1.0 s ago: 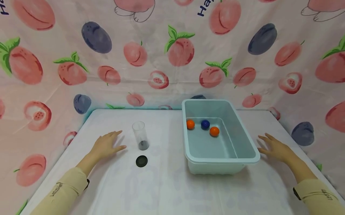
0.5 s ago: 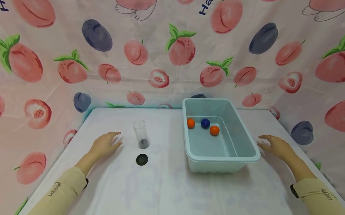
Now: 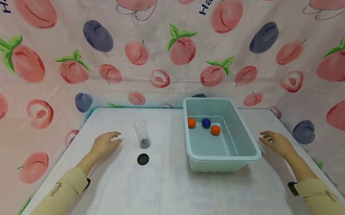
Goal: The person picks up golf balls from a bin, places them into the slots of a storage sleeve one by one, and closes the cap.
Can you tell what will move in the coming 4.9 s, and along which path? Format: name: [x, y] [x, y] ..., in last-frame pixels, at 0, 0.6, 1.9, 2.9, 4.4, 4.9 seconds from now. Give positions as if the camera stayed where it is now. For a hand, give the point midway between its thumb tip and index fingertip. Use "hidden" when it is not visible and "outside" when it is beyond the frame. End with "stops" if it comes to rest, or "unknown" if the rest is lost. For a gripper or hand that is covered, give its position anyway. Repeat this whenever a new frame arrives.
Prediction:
left hand: [122, 136] [127, 131] [143, 128] stops
right hand: [259, 137] [263, 126] [254, 115] [223, 104] [196, 113] [194, 117]

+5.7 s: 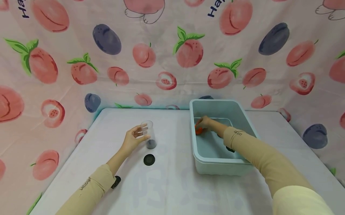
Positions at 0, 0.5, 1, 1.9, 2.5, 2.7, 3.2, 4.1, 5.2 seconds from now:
clear plastic tube: [149, 135] [149, 135] [149, 134] [153, 132] [163, 124] [168, 119] [174, 121] [178, 124] [174, 127]
orange golf ball: [199, 130] [199, 128] [201, 124] [204, 119] [204, 117] [203, 116] [203, 112] [194, 112] [169, 136]
left hand: [150, 131] [150, 131] [150, 131] [156, 126] [168, 119] [172, 115] [179, 116] [183, 119] [178, 120]
right hand: [197, 127] [198, 127] [201, 122] [203, 117] [203, 115] [203, 113] [202, 109] [195, 108] [208, 113]

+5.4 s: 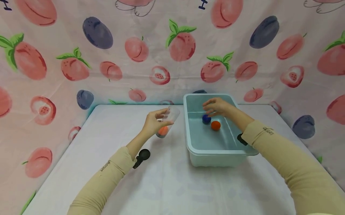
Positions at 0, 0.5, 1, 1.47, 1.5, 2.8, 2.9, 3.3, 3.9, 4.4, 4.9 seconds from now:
clear plastic tube: [168, 122] [166, 123] [165, 123] [164, 123] [164, 123] [161, 125] [162, 124] [162, 124] [165, 125] [169, 126] [172, 125]
orange golf ball: [216, 125] [216, 125] [216, 125] [216, 125] [216, 125] [211, 123] [210, 121] [205, 116] [202, 104] [193, 103] [184, 108]
left hand: [172, 116] [170, 116] [169, 117] [168, 117] [168, 118] [166, 119] [166, 118] [166, 118] [169, 119] [173, 119] [176, 119]
right hand: [204, 107] [210, 109] [215, 113] [216, 118] [216, 119] [210, 121] [208, 120] [204, 115] [202, 102] [193, 100] [184, 103]

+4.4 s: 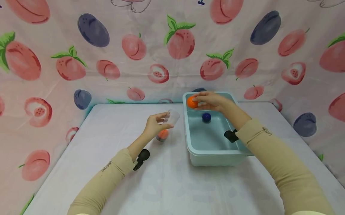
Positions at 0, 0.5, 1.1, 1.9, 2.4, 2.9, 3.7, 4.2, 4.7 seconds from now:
clear plastic tube: [168, 125] [171, 124] [170, 126] [166, 127] [163, 128] stops
orange golf ball: [163, 134] [166, 134] [165, 136] [161, 136] [158, 136] stops
orange golf ball: [192, 102] [183, 107] [170, 127] [165, 128] [162, 128] stops
blue golf ball: [206, 118] [206, 118] [206, 118] [206, 118] [206, 118] [206, 118] [206, 119] [205, 125] [203, 127]
left hand: [173, 119] [175, 118] [174, 120] [170, 121] [167, 121] stops
right hand: [193, 99] [184, 102] [193, 102] [202, 104] [206, 106] unknown

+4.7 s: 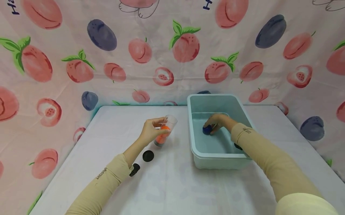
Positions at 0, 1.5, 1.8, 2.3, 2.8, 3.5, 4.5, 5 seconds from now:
clear plastic tube: [165, 130] [166, 131] [166, 130] [168, 130] [171, 130] [173, 134] [165, 129] [157, 126]
orange golf ball: [161, 139] [161, 139] [161, 139] [163, 139] [167, 140] [169, 143] [162, 138] [156, 135]
orange golf ball: [165, 131] [165, 131] [166, 131] [168, 130] [171, 131] [172, 135] [164, 130] [157, 128]
blue golf ball: [207, 130] [207, 114] [207, 112] [204, 112] [194, 114] [177, 127] [167, 122] [158, 119]
left hand: [169, 124] [169, 124] [170, 124] [172, 123] [175, 124] [177, 127] [168, 122] [160, 119]
right hand: [206, 126] [206, 111] [206, 109] [203, 108] [194, 110] [186, 111] [181, 113] [168, 128]

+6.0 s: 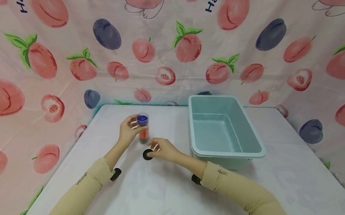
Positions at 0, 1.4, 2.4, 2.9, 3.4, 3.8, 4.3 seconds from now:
black round cap: [148, 154] [148, 154] [153, 139] [150, 134] [147, 124] [144, 118] [136, 117]
blue golf ball: [142, 121] [136, 125] stops
left hand: [145, 121] [138, 127] stops
right hand: [148, 150] [148, 155] [150, 140] [150, 134] [147, 124] [143, 118] [134, 117]

